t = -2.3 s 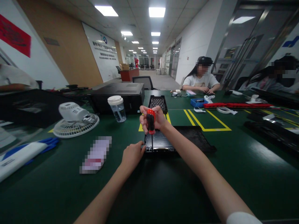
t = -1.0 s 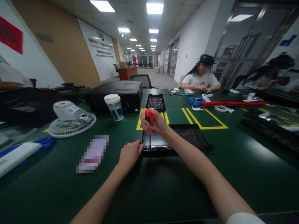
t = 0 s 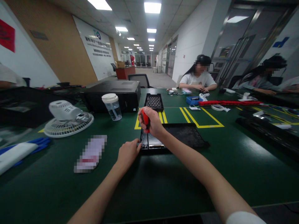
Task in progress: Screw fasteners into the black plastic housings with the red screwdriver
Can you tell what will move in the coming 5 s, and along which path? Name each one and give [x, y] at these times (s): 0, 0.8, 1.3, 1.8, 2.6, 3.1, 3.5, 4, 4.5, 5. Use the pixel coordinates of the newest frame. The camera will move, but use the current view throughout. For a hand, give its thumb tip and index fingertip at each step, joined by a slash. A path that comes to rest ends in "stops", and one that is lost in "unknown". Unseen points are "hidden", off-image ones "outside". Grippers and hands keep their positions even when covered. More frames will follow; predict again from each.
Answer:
red and black screwdriver: [147, 126] [147, 125] [149, 124] [150, 123] [176, 111] [217, 143] [229, 156] [246, 181] [204, 153] [184, 124]
empty black plastic housing: [173, 138] [174, 138] [174, 138] [174, 138] [172, 138] [169, 139] [176, 142] [193, 145] [188, 127] [176, 110]
left hand: [141, 144]/[139, 143] [142, 144]/[139, 143] [141, 144]/[139, 143] [141, 144]/[139, 143] [141, 144]/[139, 143] [141, 144]/[139, 143] [142, 144]/[141, 143] [143, 145]/[142, 144] [149, 152]/[151, 149] [148, 154]/[151, 149]

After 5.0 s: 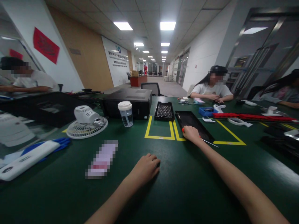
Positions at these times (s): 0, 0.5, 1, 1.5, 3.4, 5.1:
red and black screwdriver: [198, 138] [187, 123] [184, 118] [185, 116] outside hidden
empty black plastic housing: [192, 125] [186, 115] [184, 111] stops
black keyboard housing with cable: [285, 145] [285, 145] hidden hidden [284, 166] [180, 156]
left hand: [159, 169]/[161, 163] [159, 167]/[161, 162] [158, 166]/[161, 161] [158, 165]/[162, 160] [161, 168]/[163, 162] [163, 168]/[162, 149]
right hand: [185, 132]/[186, 132] [178, 120]/[179, 119] [176, 115]/[177, 114] [175, 113]/[177, 112] [294, 195]/[284, 185] unknown

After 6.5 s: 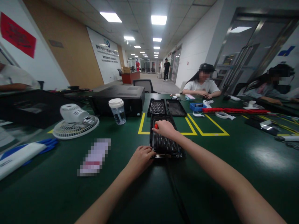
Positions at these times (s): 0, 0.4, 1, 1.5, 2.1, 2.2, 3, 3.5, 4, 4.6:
red and black screwdriver: [164, 130] [190, 125] [191, 127] [190, 129] [186, 130] [186, 130] [186, 132] [189, 131] stops
left hand: [152, 159]/[156, 156] [152, 159]/[156, 156] [157, 159]/[159, 155] [162, 153]/[161, 150] [164, 147]/[162, 145] [164, 147]/[162, 145] [166, 154]/[163, 150] stops
right hand: [154, 129]/[158, 128] [179, 115]/[180, 118] [195, 108]/[194, 112] [194, 109]/[194, 113] [188, 112]/[188, 116] [188, 111]/[188, 116] [196, 111]/[195, 116] [204, 110]/[201, 114] [205, 110]/[202, 115] [205, 112]/[202, 116]

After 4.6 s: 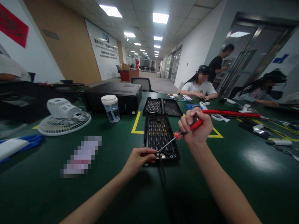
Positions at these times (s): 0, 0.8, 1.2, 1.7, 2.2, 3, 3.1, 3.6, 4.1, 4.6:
red and black screwdriver: [180, 134] [181, 139] [185, 133] [177, 134] [172, 135] [172, 136] [172, 136] [171, 136] [167, 138] [168, 138]
left hand: [156, 155]/[157, 152] [156, 156]/[158, 152] [146, 144]/[148, 141] [143, 148]/[143, 142] [143, 149]/[143, 143] [143, 149]/[143, 143] [143, 149]/[143, 143] [143, 149]/[143, 143] [143, 149]/[144, 143] [146, 150]/[149, 144]
right hand: [198, 113]/[195, 117] [203, 118]/[198, 123] [206, 113]/[200, 118] [182, 116]/[181, 120] [174, 120]/[173, 123] [172, 120]/[172, 123] [172, 120]/[172, 123] [171, 119]/[171, 123] [165, 123]/[165, 127] [164, 123]/[165, 128]

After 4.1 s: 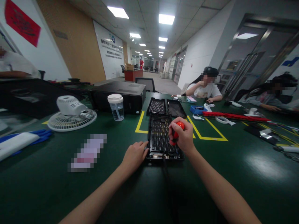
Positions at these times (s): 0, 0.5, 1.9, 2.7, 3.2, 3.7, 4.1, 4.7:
right hand: [172, 124]/[173, 128] [172, 124]/[172, 129] [179, 119]/[174, 121] [177, 119]/[176, 122] [177, 119]/[177, 123] [176, 119]/[177, 123] [174, 120]/[178, 124] [173, 120]/[180, 124]

